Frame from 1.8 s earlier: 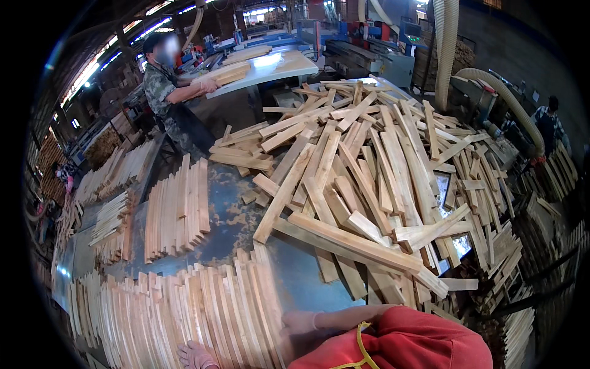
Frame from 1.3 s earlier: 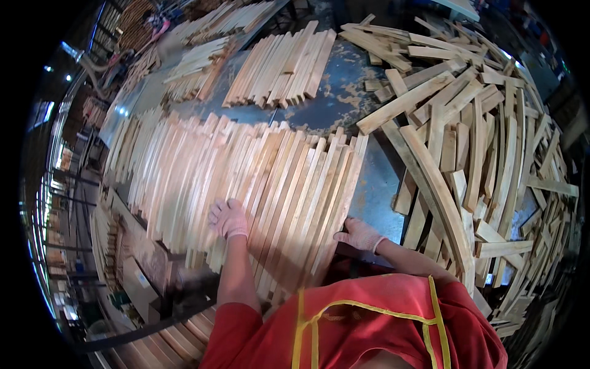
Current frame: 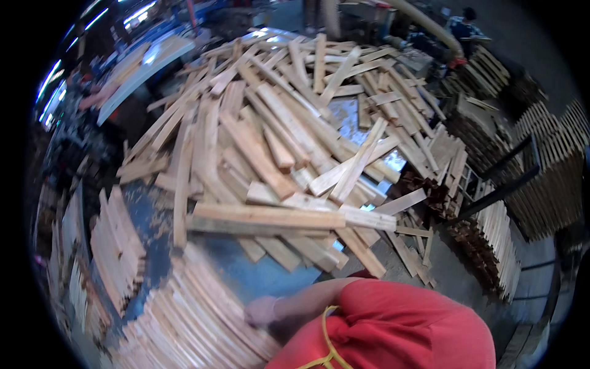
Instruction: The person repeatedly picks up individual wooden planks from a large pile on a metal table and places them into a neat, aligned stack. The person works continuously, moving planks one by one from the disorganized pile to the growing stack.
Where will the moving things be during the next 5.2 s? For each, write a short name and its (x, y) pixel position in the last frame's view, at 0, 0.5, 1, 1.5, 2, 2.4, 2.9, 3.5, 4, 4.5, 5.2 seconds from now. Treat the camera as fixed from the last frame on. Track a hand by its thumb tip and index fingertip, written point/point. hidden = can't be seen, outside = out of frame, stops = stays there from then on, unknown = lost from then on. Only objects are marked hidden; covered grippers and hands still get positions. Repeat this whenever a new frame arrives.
long pale wooden plank: (269, 217) (269, 217) (269, 217) (261, 219) (285, 272) (241, 299) (242, 308) stops
grey-brown wooden plank: (258, 228) (258, 228) (258, 228) (258, 228) (258, 228) (241, 224) (272, 275) (247, 299) (241, 295) stops
beige wooden plank: hidden hidden hidden (249, 222) (249, 222) (249, 222) (249, 222) (237, 218) (260, 278) (243, 288) (244, 306)
cream wooden plank: (323, 208) (323, 208) (323, 208) (323, 208) (323, 208) (323, 208) (323, 208) (323, 208) (323, 208) (320, 205) (247, 285)
left hand: (196, 364)/(190, 365) (221, 359)/(207, 356) (253, 320)/(247, 316) (360, 294)/(349, 291) (318, 284)/(295, 280) (266, 313)/(249, 306) (303, 278)/(281, 282) (272, 314)/(256, 308) (283, 291)/(259, 291) (267, 301)/(247, 293) (268, 295)/(245, 290)
right hand: (249, 324)/(255, 320) (329, 278)/(325, 269) (378, 261)/(371, 259) (329, 233)/(316, 214) (346, 304)/(322, 280) (314, 231)/(291, 208) (331, 296)/(311, 289) (301, 262)/(284, 251) (319, 314)/(301, 296) (314, 208)/(304, 189) (301, 242)/(284, 218)

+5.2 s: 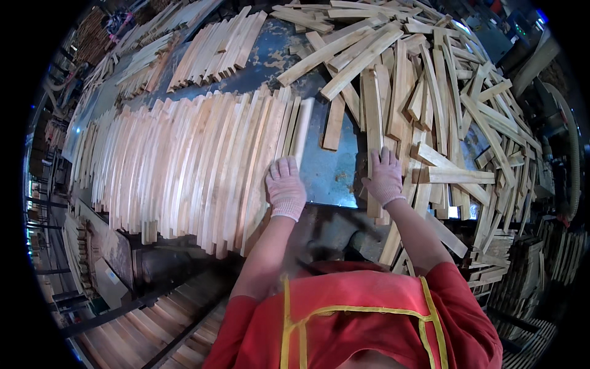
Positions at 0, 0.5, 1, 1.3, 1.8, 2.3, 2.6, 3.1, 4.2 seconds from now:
long tan wooden plank: (373, 138) (319, 177) (296, 160) (298, 154) (298, 154) hidden hidden hidden hidden
short pinkish wooden plank: (334, 123) (334, 123) (337, 120) (346, 130) (311, 136) (314, 132) (314, 132) (314, 132) hidden
long cream wooden plank: (361, 63) (361, 63) (361, 63) (361, 63) (361, 63) (361, 63) (361, 63) (366, 91) (322, 147)
light tan wooden plank: hidden hidden hidden hidden (356, 104) (356, 104) (356, 104) (380, 112) (339, 120)
left hand: (300, 181)/(290, 158) (333, 186)/(317, 167) (298, 187)/(291, 166) (303, 187)/(294, 164) (308, 190)/(298, 165) (306, 191)/(298, 167) (316, 183)/(306, 160) (358, 177)/(343, 164) (319, 205)/(306, 185)
right hand: (366, 174)/(375, 145) (328, 221)/(326, 196) (326, 147)/(338, 124) (351, 167)/(351, 147) (330, 187)/(328, 174) (407, 182)/(405, 179) (372, 154)/(377, 139) (367, 175)/(371, 161) (336, 158)/(346, 137)

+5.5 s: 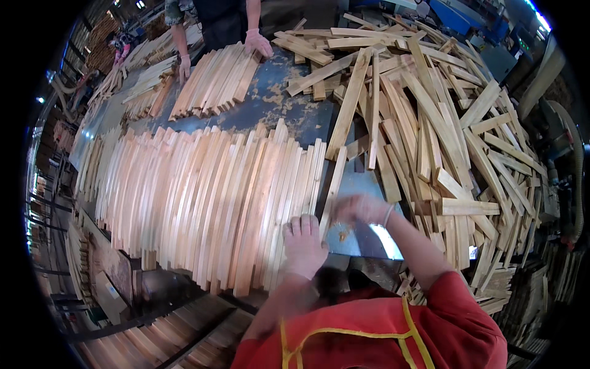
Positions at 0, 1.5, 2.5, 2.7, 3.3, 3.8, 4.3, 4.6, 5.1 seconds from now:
light tan wooden plank: (332, 194) (316, 192) hidden hidden hidden hidden hidden hidden hidden
long yellowish wooden plank: (348, 103) (328, 192) (328, 200) hidden hidden hidden hidden hidden hidden
narrow pale wooden plank: (374, 111) (379, 108) (339, 199) (336, 205) (336, 205) (336, 205) (336, 205) hidden hidden
medium pale wooden plank: hidden hidden (403, 146) (431, 173) (390, 211) (439, 148) stops
long golden wooden plank: hidden hidden (381, 130) (381, 130) (381, 130) (384, 130) (384, 204) (337, 244) (329, 254)
left hand: (326, 242)/(313, 219) (324, 248)/(318, 222) (328, 255)/(321, 231) (324, 257)/(316, 236) (329, 257)/(318, 232) (332, 257)/(326, 233) (332, 257)/(325, 234) (313, 262)/(308, 250) (314, 292)/(326, 293)
right hand: (340, 214)/(334, 211) (375, 158)/(384, 145) (398, 188)/(404, 165) (405, 193)/(424, 163) (377, 210)/(381, 197) (383, 188)/(394, 170) (367, 250)/(376, 222) (339, 265)/(339, 252) (402, 238)/(415, 214)

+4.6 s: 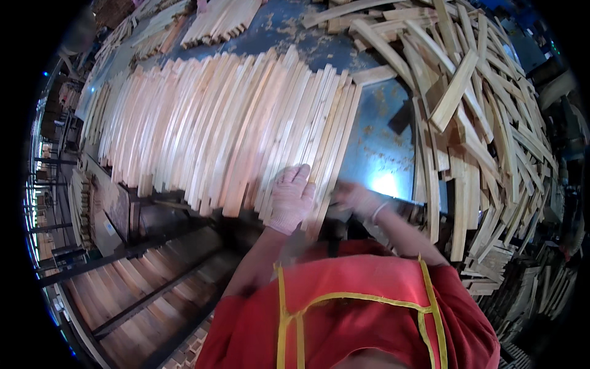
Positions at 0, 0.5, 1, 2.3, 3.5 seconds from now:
long golden wooden plank: (336, 157) (327, 168) (318, 136) hidden hidden
long brownish wooden plank: (429, 171) (423, 158) (338, 164) (329, 162) (323, 157)
left hand: (311, 186)/(307, 173) (308, 222)/(321, 226) (299, 167)/(315, 173) (261, 181)/(248, 163) (260, 176)/(245, 154)
right hand: (337, 194)/(340, 182) (407, 179)/(423, 156) (336, 159)/(348, 140) (327, 172)/(340, 146) (381, 143)/(386, 125)

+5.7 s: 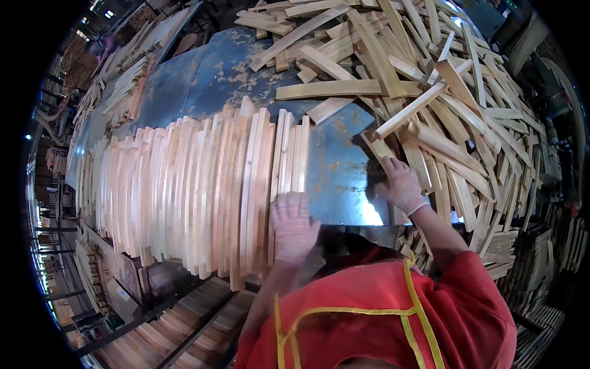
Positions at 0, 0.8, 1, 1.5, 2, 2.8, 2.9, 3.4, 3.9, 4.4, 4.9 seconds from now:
olive-tan wooden plank: (385, 164) (303, 158) (302, 156) (302, 156) (302, 156) hidden hidden hidden hidden hidden hidden
yellowish wooden plank: (346, 89) (346, 89) (337, 95) (370, 115) (307, 159) (306, 176) (306, 176) (306, 176) hidden hidden hidden
orange-tinted wooden plank: hidden hidden (432, 112) (432, 112) (432, 112) (359, 193) (334, 190) (312, 181) (314, 177) hidden hidden
slim pale wooden plank: hidden hidden hidden hidden hidden hidden (398, 124) (402, 130) (335, 193) (335, 182) (327, 185)
left hand: (306, 219)/(293, 194) (308, 218)/(295, 194) (304, 219)/(295, 196) (310, 214)/(298, 191) (309, 219)/(303, 194) (352, 223)/(346, 212) (333, 223)/(324, 209) (313, 231)/(297, 210) (331, 222)/(314, 199) (333, 220)/(319, 194) (336, 229)/(337, 211)
right hand: (386, 179)/(388, 156) (325, 114)/(328, 105) (368, 100)/(362, 82) (363, 147)/(360, 137) (373, 178)/(378, 162) (380, 207)/(380, 194) (397, 175)/(404, 163) (404, 158)/(414, 136) (336, 254)/(340, 226) (382, 162)/(384, 139) (377, 181)/(384, 158)

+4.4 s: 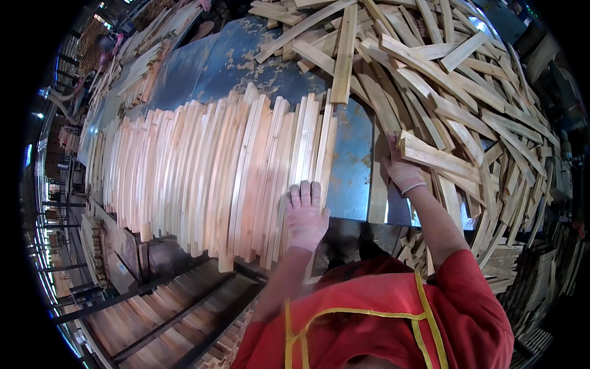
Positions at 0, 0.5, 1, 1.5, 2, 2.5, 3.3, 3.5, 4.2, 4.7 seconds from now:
brown wooden plank: (379, 175) (379, 175) (380, 166) (362, 167) (320, 186) (320, 166) (320, 166) (320, 166) hidden hidden
bunch of pale wooden planks: (442, 161) (442, 161) (442, 161) (449, 165) (449, 178) (343, 181) (360, 176) (350, 165) (344, 155) (344, 155)
long light brown wooden plank: hidden hidden hidden hidden (375, 122) (375, 122) (375, 122) (375, 122) (390, 151) (348, 157)
left hand: (327, 211)/(313, 183) (329, 220)/(331, 202) (279, 215)/(265, 190) (367, 218)/(356, 190) (280, 262)/(279, 235) (338, 260)/(334, 243) (343, 222)/(326, 197) (348, 218)/(329, 194) (340, 214)/(336, 195) (354, 222)/(342, 198)
right hand: (384, 157)/(387, 133) (375, 175)/(384, 152) (371, 193)/(389, 171) (435, 156)/(421, 153) (445, 179)/(430, 165) (338, 249)/(355, 227) (364, 257)/(365, 231) (363, 208)/(357, 200) (402, 210)/(408, 177) (367, 181)/(369, 164)

